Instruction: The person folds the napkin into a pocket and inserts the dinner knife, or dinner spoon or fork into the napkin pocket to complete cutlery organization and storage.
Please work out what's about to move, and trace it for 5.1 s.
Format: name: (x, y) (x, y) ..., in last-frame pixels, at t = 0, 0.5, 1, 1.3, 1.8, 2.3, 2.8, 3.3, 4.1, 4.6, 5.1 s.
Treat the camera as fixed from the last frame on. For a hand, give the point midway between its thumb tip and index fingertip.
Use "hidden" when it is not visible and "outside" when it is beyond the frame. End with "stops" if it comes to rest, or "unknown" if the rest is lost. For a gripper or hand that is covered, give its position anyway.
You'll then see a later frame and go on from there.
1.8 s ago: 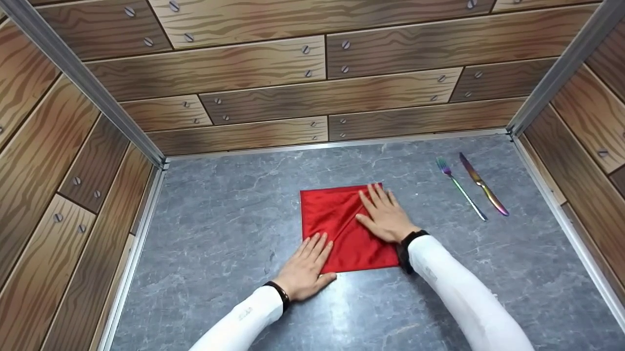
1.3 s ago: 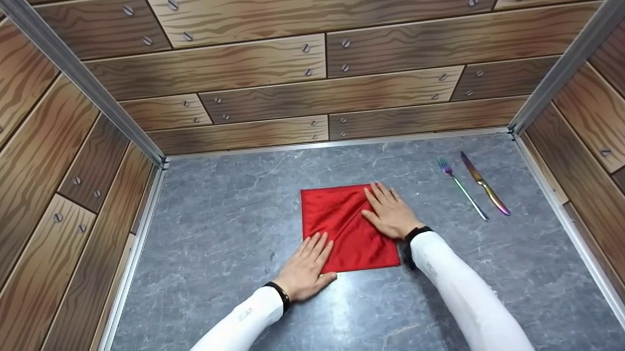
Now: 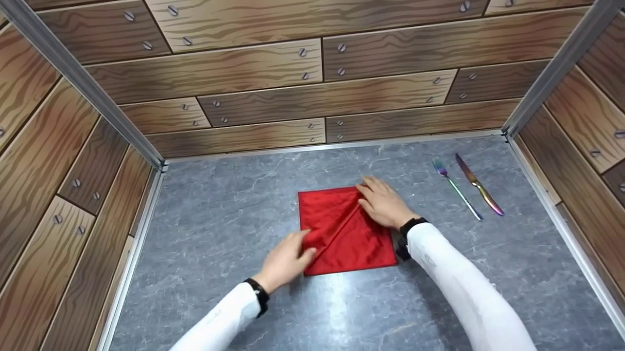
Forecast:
red cloth napkin: (343, 230) (340, 233) (337, 233) (336, 233) (366, 225) (367, 225) (341, 249) (323, 225) (280, 203) (260, 198) (307, 234)
left hand: (323, 243) (309, 264) (320, 266) (322, 266) (339, 271) (341, 274) (328, 275) (300, 253) (275, 242) (266, 241) (347, 267)
right hand: (366, 197) (332, 201) (321, 210) (318, 207) (312, 217) (316, 211) (321, 195) (318, 167) (294, 146) (279, 153) (346, 187)

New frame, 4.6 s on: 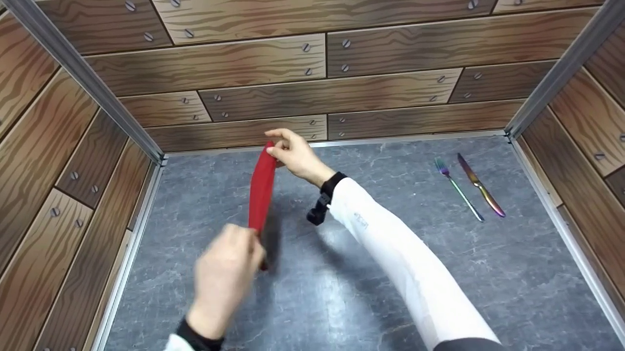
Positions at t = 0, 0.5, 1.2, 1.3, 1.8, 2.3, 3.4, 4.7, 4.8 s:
red cloth napkin: (261, 195) (307, 232) (334, 232) (336, 232) (340, 232) stops
left hand: (266, 238) (346, 265) (385, 268) (387, 268) (393, 270) (396, 273) (402, 277) (328, 212) (329, 212)
right hand: (280, 150) (347, 185) (376, 193) (378, 194) (383, 196) (385, 194) (382, 200) (389, 279) (389, 280)

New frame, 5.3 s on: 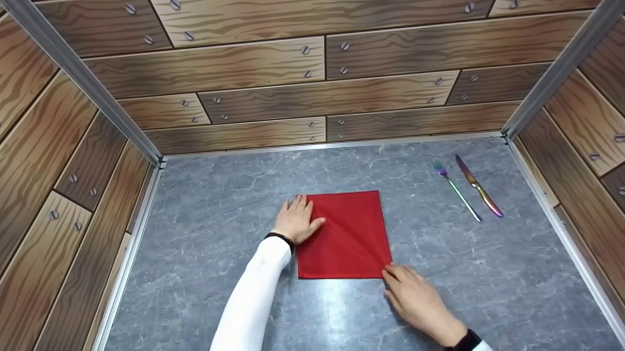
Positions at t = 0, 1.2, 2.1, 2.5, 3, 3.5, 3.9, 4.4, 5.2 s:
left hand: (327, 213) (308, 249) (321, 271) (322, 270) (317, 267) (319, 261) (313, 268) (314, 264) (318, 253)
right hand: (390, 282) (391, 236) (374, 205) (373, 201) (375, 201) (375, 224) (387, 260) (390, 262) (388, 253)

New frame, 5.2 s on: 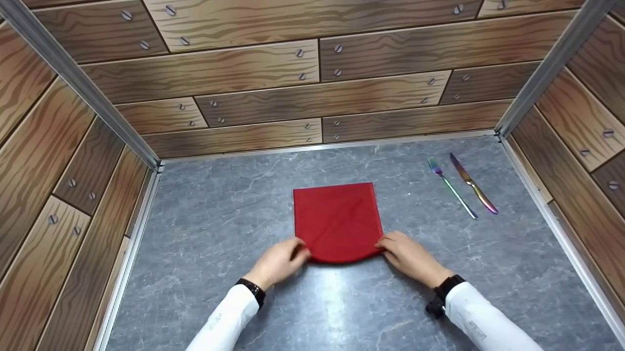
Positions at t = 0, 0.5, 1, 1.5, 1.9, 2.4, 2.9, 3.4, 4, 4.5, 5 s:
red cloth napkin: (337, 223) (336, 223) (336, 217) (336, 213) stops
left hand: (316, 252) (312, 257) (311, 244) (308, 229) (308, 229) (306, 229) (305, 224) (305, 223) (330, 224) (332, 230) (333, 230)
right hand: (386, 252) (385, 251) (387, 240) (386, 224) (384, 221) (383, 218) (383, 218) (384, 218) (383, 217) stops

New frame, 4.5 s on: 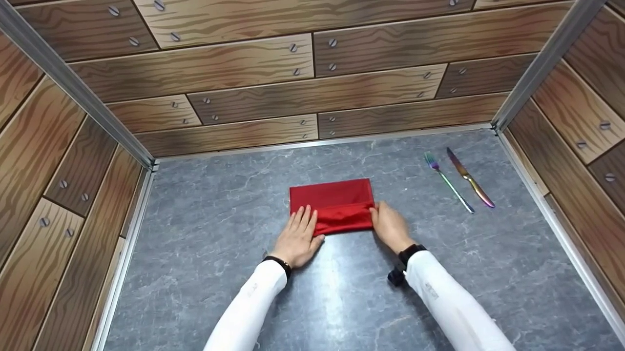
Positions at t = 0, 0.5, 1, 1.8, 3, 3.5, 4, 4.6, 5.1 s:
right hand: (380, 213) (378, 210) (344, 237) (361, 230) (364, 227) (377, 202) (381, 199) (379, 205) (378, 205)

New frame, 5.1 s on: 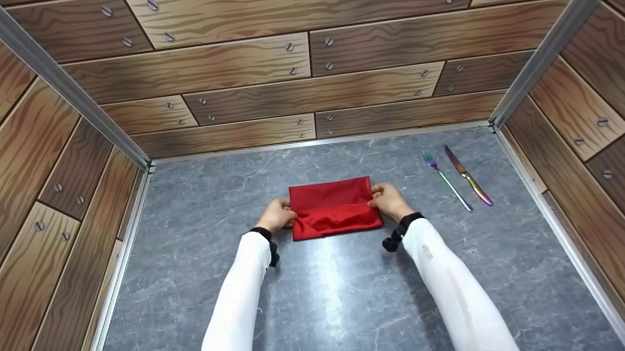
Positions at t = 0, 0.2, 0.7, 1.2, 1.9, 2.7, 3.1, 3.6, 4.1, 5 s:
red cloth napkin: (333, 209) (332, 209) (335, 210) (336, 210) (336, 214) (333, 226) (331, 227) (332, 226) stops
left hand: (305, 217) (305, 218) (306, 214) (307, 209) (304, 214) (306, 219) (304, 223) (320, 220) (334, 236) (334, 236)
right hand: (377, 204) (376, 204) (380, 206) (380, 203) (383, 209) (375, 222) (377, 238) (378, 237) (381, 230) (351, 231)

